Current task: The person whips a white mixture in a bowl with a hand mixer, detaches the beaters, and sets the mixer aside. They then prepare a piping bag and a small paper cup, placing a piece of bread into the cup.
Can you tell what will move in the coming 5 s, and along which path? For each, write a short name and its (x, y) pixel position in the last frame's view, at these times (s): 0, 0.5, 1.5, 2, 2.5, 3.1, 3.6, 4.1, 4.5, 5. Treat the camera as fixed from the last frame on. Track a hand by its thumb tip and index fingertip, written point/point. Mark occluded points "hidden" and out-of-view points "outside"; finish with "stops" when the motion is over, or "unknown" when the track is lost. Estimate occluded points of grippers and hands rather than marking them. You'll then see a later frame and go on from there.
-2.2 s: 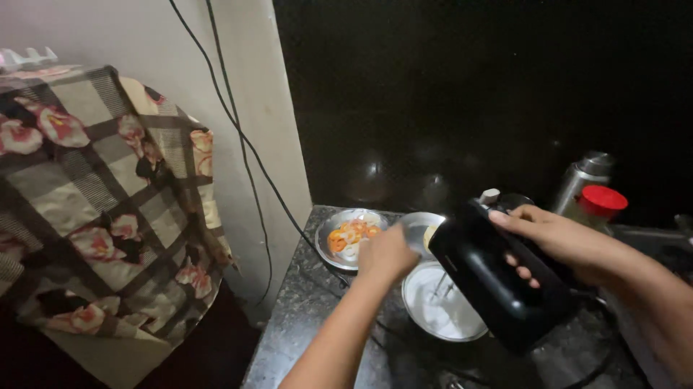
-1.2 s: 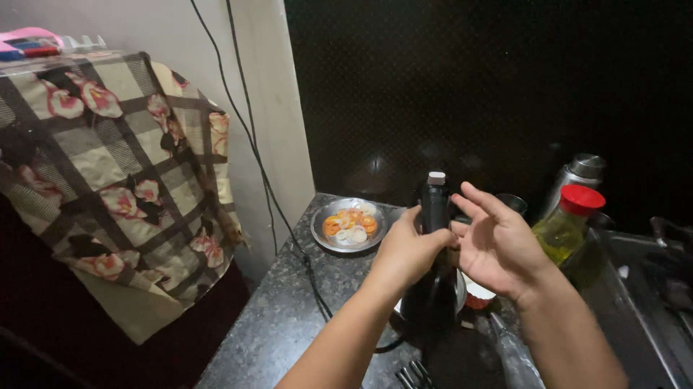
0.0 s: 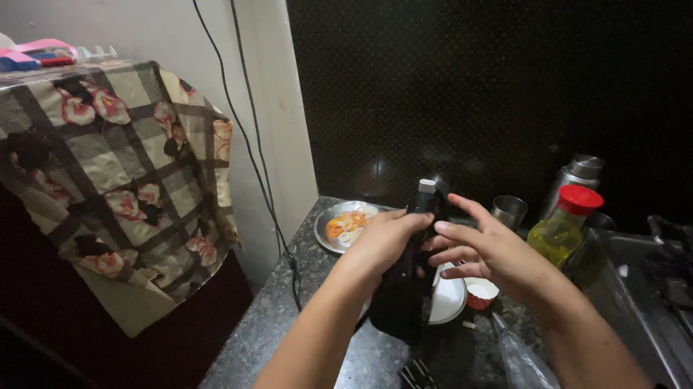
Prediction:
black hand mixer: (409, 270) (448, 273) (464, 261) (473, 267) (502, 286) (506, 278) (481, 268) (507, 287) (526, 280) (490, 268)
metal mixer beater: hidden hidden (421, 286) (426, 290) (443, 301) (447, 293) (428, 285) (442, 302) (454, 293) (430, 284)
metal mixer beater: hidden hidden (411, 283) (418, 286) (435, 298) (440, 290) (421, 282) (437, 299) (447, 290) (424, 281)
left hand: (429, 217)/(433, 230) (441, 180)/(454, 215) (381, 272)/(378, 272) (388, 284)/(395, 271) (391, 288)/(404, 265) (397, 286)/(408, 267) (401, 280)/(407, 266) (396, 282)/(406, 264) stops
right hand: (442, 221)/(456, 201) (439, 211)/(431, 193) (445, 207)/(447, 201) (451, 217)/(460, 209) (484, 236)/(487, 224) (486, 227)/(494, 223) (454, 217)/(461, 218) (488, 234)/(494, 224) (506, 227)/(513, 221) (468, 216)/(477, 217)

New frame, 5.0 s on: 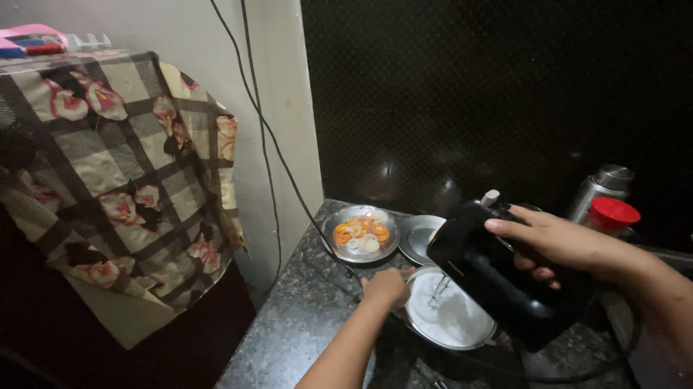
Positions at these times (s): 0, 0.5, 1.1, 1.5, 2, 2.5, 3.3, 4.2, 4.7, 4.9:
black hand mixer: (505, 276) (525, 295) (537, 289) (518, 281) (513, 289) (535, 295) (518, 282) (516, 288) (528, 294) (529, 298)
metal mixer beater: (442, 292) (451, 306) (462, 302) (451, 292) (445, 298) (460, 306) (452, 292) (451, 298) (463, 307) (466, 311)
metal mixer beater: (435, 289) (445, 303) (455, 297) (444, 289) (439, 295) (454, 302) (445, 290) (445, 295) (455, 303) (458, 307)
right hand: (483, 223)/(489, 222) (507, 240)/(513, 229) (520, 239)/(523, 225) (499, 229)/(512, 240) (493, 235)/(502, 238) (514, 242)/(518, 232) (495, 227)/(505, 233) (505, 254)/(514, 218) (513, 247)/(525, 215) (511, 252)/(524, 219)

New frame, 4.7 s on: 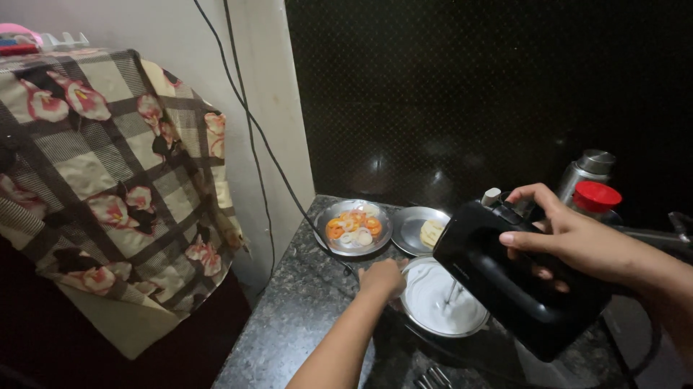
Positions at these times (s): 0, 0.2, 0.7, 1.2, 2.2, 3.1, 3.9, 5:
black hand mixer: (518, 281) (519, 284) (513, 283) (511, 282) (510, 282) (507, 282) (520, 279) (547, 275)
metal mixer beater: (455, 296) (458, 300) (452, 296) (453, 296) (453, 297) (449, 294) (448, 283) (437, 281)
metal mixer beater: (447, 293) (450, 297) (445, 293) (446, 292) (446, 293) (441, 291) (441, 280) (424, 274)
left hand: (397, 276)/(407, 260) (397, 278)/(408, 260) (400, 276)/(410, 260) (400, 278)/(410, 259) (400, 276)/(410, 259) (397, 275)/(407, 259) (397, 276)/(405, 258) (367, 255)/(365, 250)
right hand: (502, 235)/(513, 203) (500, 240)/(512, 207) (501, 241)/(502, 207) (504, 242)/(503, 207) (499, 241)/(504, 211) (501, 236)/(503, 213) (523, 239)/(525, 192) (555, 241)/(562, 192)

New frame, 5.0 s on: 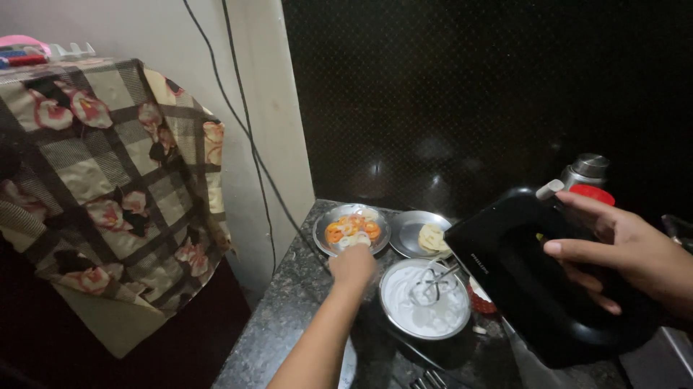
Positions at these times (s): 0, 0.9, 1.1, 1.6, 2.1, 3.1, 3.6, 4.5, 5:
black hand mixer: (544, 279) (532, 277) (532, 277) (534, 280) (531, 281) (533, 281) (548, 273) (504, 273) (457, 290)
metal mixer beater: (435, 284) hidden hidden hidden hidden (396, 256) (392, 229) (410, 227) (394, 225)
metal mixer beater: (422, 278) hidden hidden hidden hidden (386, 268) (380, 241) (404, 248) (391, 247)
left hand: (368, 259)/(366, 254) (460, 276)/(456, 258) (457, 265)/(460, 256) (447, 261)/(456, 257) (449, 259)/(452, 255) (442, 257)/(451, 251) (438, 239)/(449, 229) (397, 183)/(409, 188) (377, 181)/(387, 184)
right hand: (550, 245)/(559, 198) (540, 244)/(539, 199) (557, 210)/(528, 227) (574, 213)/(560, 268) (582, 208)/(555, 266) (582, 206)/(557, 261) (619, 224)/(564, 237) (604, 269)/(528, 275) (531, 279)/(478, 272)

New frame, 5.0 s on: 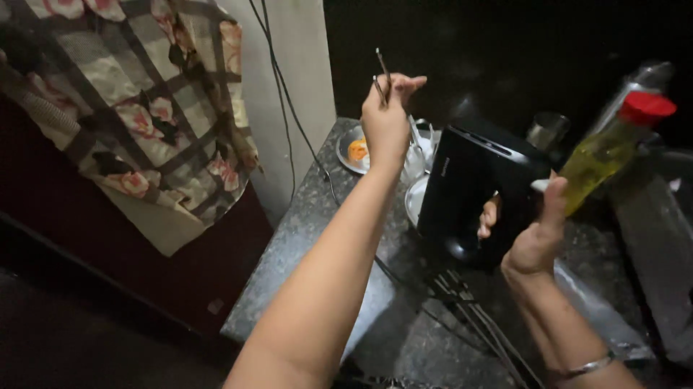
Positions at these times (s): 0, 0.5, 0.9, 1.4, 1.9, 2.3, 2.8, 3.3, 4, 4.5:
black hand mixer: (480, 197) (448, 199) (394, 232) (354, 208) (378, 204) (371, 196) (361, 195) (297, 175) stops
metal mixer beater: (415, 132) (421, 120) (433, 110) (448, 117) (447, 104) (464, 107) (467, 126) (465, 127) (425, 146) (442, 128)
metal mixer beater: (409, 157) (411, 152) (424, 136) (432, 143) (435, 130) (447, 131) (443, 147) (440, 152) (413, 156) (413, 137)
left hand: (399, 78)/(411, 83) (405, 66)/(415, 70) (415, 49)/(424, 54) (426, 49)/(434, 50) (431, 38)/(439, 35) (452, 37)/(468, 44) (473, 60)/(483, 77) (478, 72)/(486, 84) (509, 150)/(515, 128) (487, 160)/(508, 146)
right hand: (570, 183)/(505, 181) (527, 202)/(498, 165) (472, 233)/(459, 193) (425, 238)/(453, 204) (425, 261)/(440, 247) (409, 258)/(441, 225) (415, 282)/(447, 213) (425, 264)/(447, 193) (559, 131)/(509, 166) (534, 161)/(517, 165)

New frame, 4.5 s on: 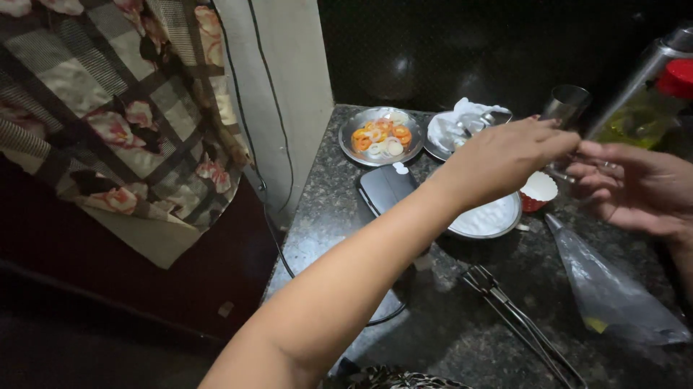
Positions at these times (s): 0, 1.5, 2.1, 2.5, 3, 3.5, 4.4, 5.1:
metal mixer beater: (482, 119) (474, 199) (490, 197) (486, 197) (485, 200) (479, 202) (511, 174) (473, 144)
metal mixer beater: (455, 133) (418, 136) (414, 136) (413, 139) (413, 138) (416, 141) (417, 142) (436, 161)
left hand: (545, 154)/(571, 136) (421, 62)/(419, 90) (408, 65)/(403, 112) (405, 70)/(401, 112) (406, 71)/(402, 117) (409, 71)/(404, 116) (427, 72)/(421, 92) (481, 101)/(475, 96)
right hand: (589, 148)/(565, 153) (543, 228)/(530, 226) (556, 226)/(542, 224) (558, 226)/(545, 224) (555, 226)/(541, 225) (548, 221)/(535, 220) (592, 113)/(580, 115) (474, 49)/(485, 56)

